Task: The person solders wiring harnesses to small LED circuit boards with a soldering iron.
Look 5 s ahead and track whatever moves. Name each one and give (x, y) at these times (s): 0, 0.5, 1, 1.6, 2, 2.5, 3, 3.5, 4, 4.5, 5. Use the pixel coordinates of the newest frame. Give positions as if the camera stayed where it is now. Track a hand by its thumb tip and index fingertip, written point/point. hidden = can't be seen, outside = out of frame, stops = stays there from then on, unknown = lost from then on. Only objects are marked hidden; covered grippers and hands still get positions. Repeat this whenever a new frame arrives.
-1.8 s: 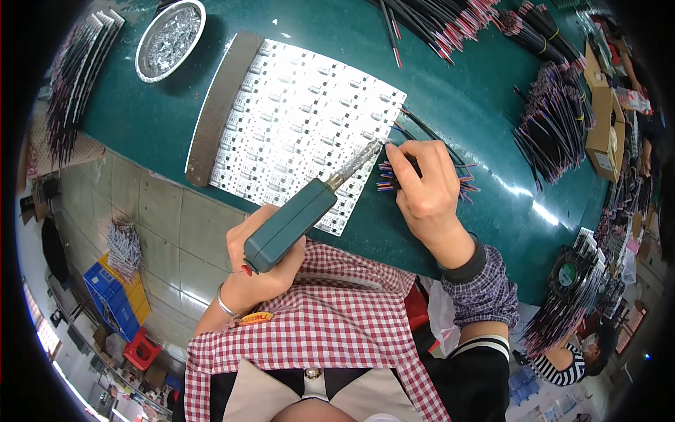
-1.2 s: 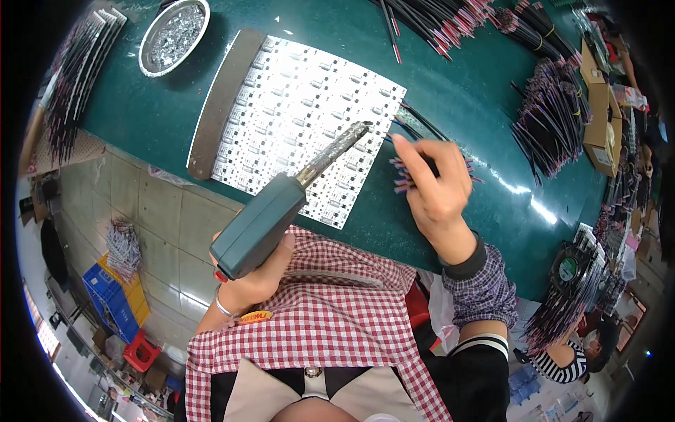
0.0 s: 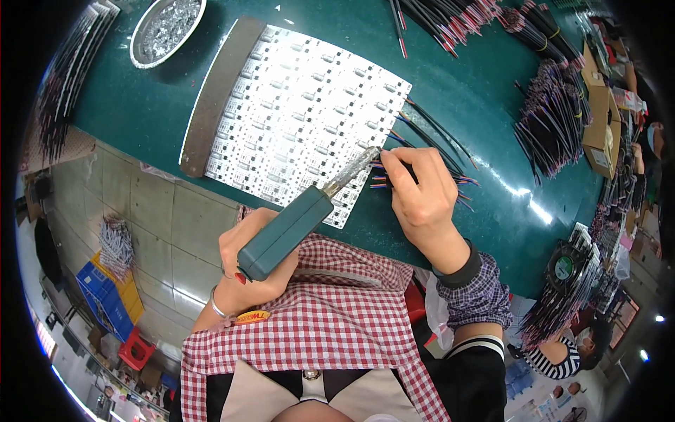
green soldering gun: (295, 224) (288, 228) (291, 232) (277, 233) (283, 240) (292, 240) (284, 243) (290, 244) (269, 244) (282, 252) (282, 253)
bunch of black wires with blue and red ends: (420, 180) (421, 180) (420, 182) (422, 200) (415, 205) (415, 205) (416, 203) (417, 202) (419, 210) (410, 211) (409, 211)
left hand: (289, 243)/(288, 226) (286, 247)/(286, 228) (287, 250)/(287, 234) (282, 253)/(279, 233) (283, 257)/(283, 242) (284, 256)/(287, 241) (283, 259)/(283, 244) (287, 260)/(284, 243) (278, 263)/(272, 247) (282, 262)/(280, 247) (282, 264)/(278, 248)
right hand: (397, 170)/(388, 154) (399, 170)/(389, 153) (394, 173)/(386, 156) (408, 189)/(393, 157) (397, 192)/(382, 170) (397, 195)/(380, 172) (400, 194)/(383, 170) (389, 194)/(378, 173) (401, 203)/(382, 174) (380, 206)/(374, 186) (378, 207)/(375, 184)

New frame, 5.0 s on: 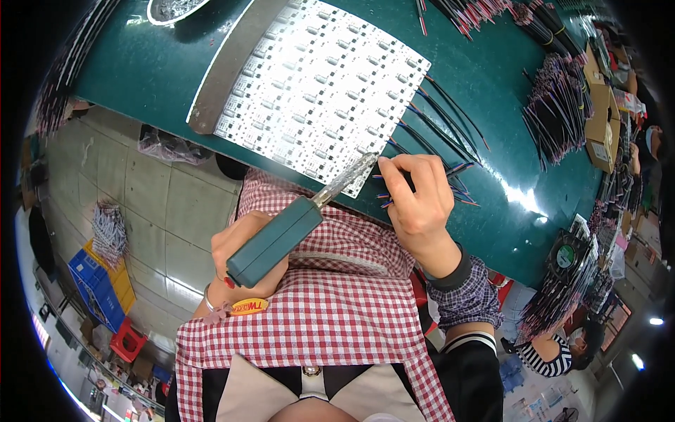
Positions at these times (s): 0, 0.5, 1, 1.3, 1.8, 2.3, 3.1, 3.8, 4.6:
green soldering gun: (285, 232) (286, 233) (286, 236) (267, 236) (274, 231) (289, 228) (288, 230) (263, 226) (274, 233)
bunch of black wires with blue and red ends: (422, 188) (425, 187) (423, 187) (427, 187) (421, 200) (420, 197) (420, 193) (418, 192) (416, 202)
left hand: (284, 244)/(281, 225) (287, 246)/(283, 223) (288, 246)/(280, 230) (277, 241)/(271, 227) (279, 241)/(276, 227) (283, 241)/(286, 226) (281, 241)/(286, 230) (273, 245)/(267, 224) (277, 245)/(275, 230)
right hand: (389, 184)/(388, 159) (400, 184)/(388, 158) (395, 188)/(383, 157) (405, 187)/(388, 157) (394, 191)/(382, 162) (392, 187)/(385, 165) (394, 186)/(385, 164) (399, 173)/(403, 160) (387, 194)/(379, 174)

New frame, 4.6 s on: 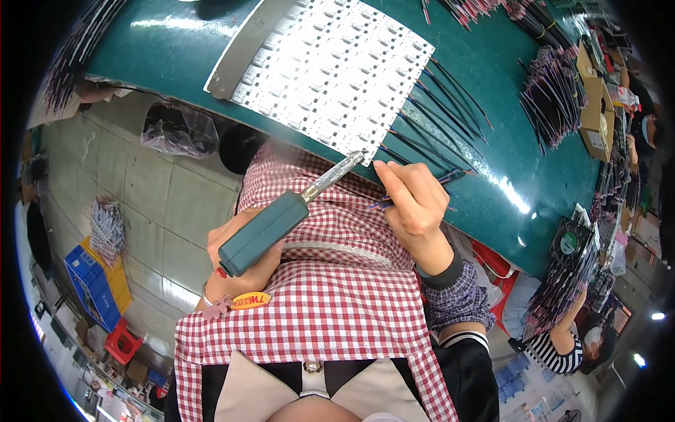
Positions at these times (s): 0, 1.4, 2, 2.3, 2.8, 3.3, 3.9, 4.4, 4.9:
green soldering gun: (274, 225) (282, 229) (218, 208) (223, 193) (220, 187) (224, 172) (226, 163) (293, 95) (323, 87)
bunch of black wires with blue and red ends: (420, 191) (417, 188) (466, 180) hidden hidden hidden hidden hidden hidden
bunch of black wires with red and white ends: hidden hidden hidden hidden outside outside (498, 42) (463, 91) (460, 89)
left hand: (278, 238)/(275, 221) (277, 242)/(277, 229) (244, 232)/(229, 199) (248, 219)/(233, 187) (250, 211)/(234, 178) (253, 198)/(237, 161) (261, 192)/(252, 157) (306, 135)/(305, 117) (320, 119)/(319, 102)
right hand: (390, 185)/(382, 162) (389, 185)/(380, 165) (449, 162)/(446, 142) (527, 93)/(546, 74) outside outside (423, 37)/(433, 32) (438, 84)/(430, 54) (438, 87)/(428, 57)

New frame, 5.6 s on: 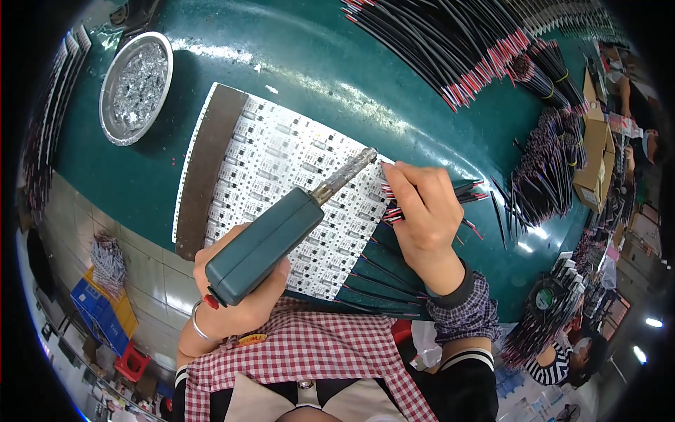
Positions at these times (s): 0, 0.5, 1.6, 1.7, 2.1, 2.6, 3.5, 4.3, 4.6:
green soldering gun: (278, 234) (290, 236) (289, 242) (283, 241) (285, 242) (272, 245) (266, 242) (258, 244) (275, 243)
bunch of black wires with red and white ends: (432, 200) (431, 201) (432, 200) (432, 200) (431, 200) (436, 200) (433, 199) (419, 222) (425, 213)
left hand: (281, 267)/(280, 249) (281, 264)/(279, 250) (279, 269)/(275, 253) (277, 269)/(274, 254) (275, 272)/(274, 256) (275, 275)/(272, 263) (275, 273)/(273, 263) (271, 278)/(269, 271) (279, 275)/(278, 269)
right hand: (402, 199)/(392, 166) (402, 200)/(392, 165) (399, 191)/(391, 170) (398, 193)/(392, 170) (395, 194)/(390, 171) (389, 195)/(389, 172) (389, 194)/(388, 172) (402, 210)/(380, 180) (408, 197)/(398, 171)

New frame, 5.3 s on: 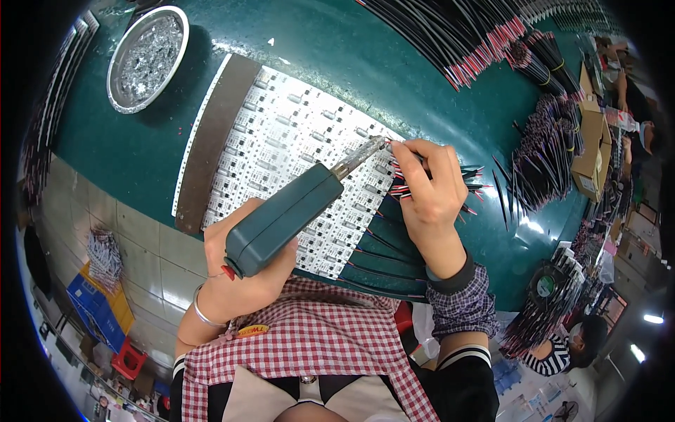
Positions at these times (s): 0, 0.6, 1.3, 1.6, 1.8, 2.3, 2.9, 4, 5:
green soldering gun: (295, 209) (271, 212) (284, 219) (291, 214) (280, 222) (236, 235) (104, 322) (105, 331) (108, 251)
bunch of black wires with red and white ends: (435, 184) (427, 198) (425, 201) (425, 197) (419, 197) (459, 218) (134, 154) (134, 239) (188, 200)
LED board strip with white and red wires: hidden hidden hidden hidden hidden (63, 141) (63, 141) (77, 225) (102, 212)
left hand: (287, 242)/(281, 231) (274, 252)/(280, 245) (283, 250)/(281, 237) (287, 245)/(284, 229) (280, 254)/(276, 233) (247, 271)/(227, 240) (118, 309)/(104, 295) (112, 315)/(101, 304) (128, 253)/(114, 236)
right hand: (403, 166)/(400, 145) (406, 186)/(396, 143) (405, 194)/(389, 158) (406, 193)/(390, 158) (399, 190)/(388, 160) (446, 181)/(442, 161) (123, 171)/(100, 168) (123, 240)/(106, 230) (179, 195)/(151, 190)

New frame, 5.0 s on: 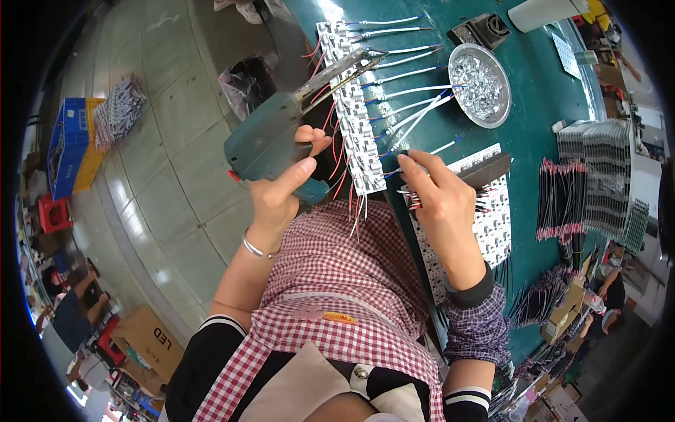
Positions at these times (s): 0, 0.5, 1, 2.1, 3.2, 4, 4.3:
green soldering gun: (274, 132) (275, 122) (285, 135) (282, 105) (265, 108) (261, 104) (270, 93)
bunch of black wires with red and white ends: (443, 199) (429, 232) (432, 245) (440, 175) (436, 144) (478, 154) (468, 199)
LED board strip with white and red wires: (353, 111) (354, 118) (358, 125) (354, 124) (342, 121) (349, 143) (357, 137)
left hand: (308, 162)/(304, 131) (316, 154)/(313, 121) (324, 169)/(322, 137) (324, 127)/(307, 93) (325, 136)/(298, 99) (313, 158)/(293, 107) (325, 143)/(307, 96)
right hand: (418, 182)/(407, 156) (399, 208)/(397, 190) (410, 226)/(407, 200) (420, 153)/(410, 115) (408, 122)/(389, 74) (440, 125)/(434, 83) (411, 163)/(431, 125)

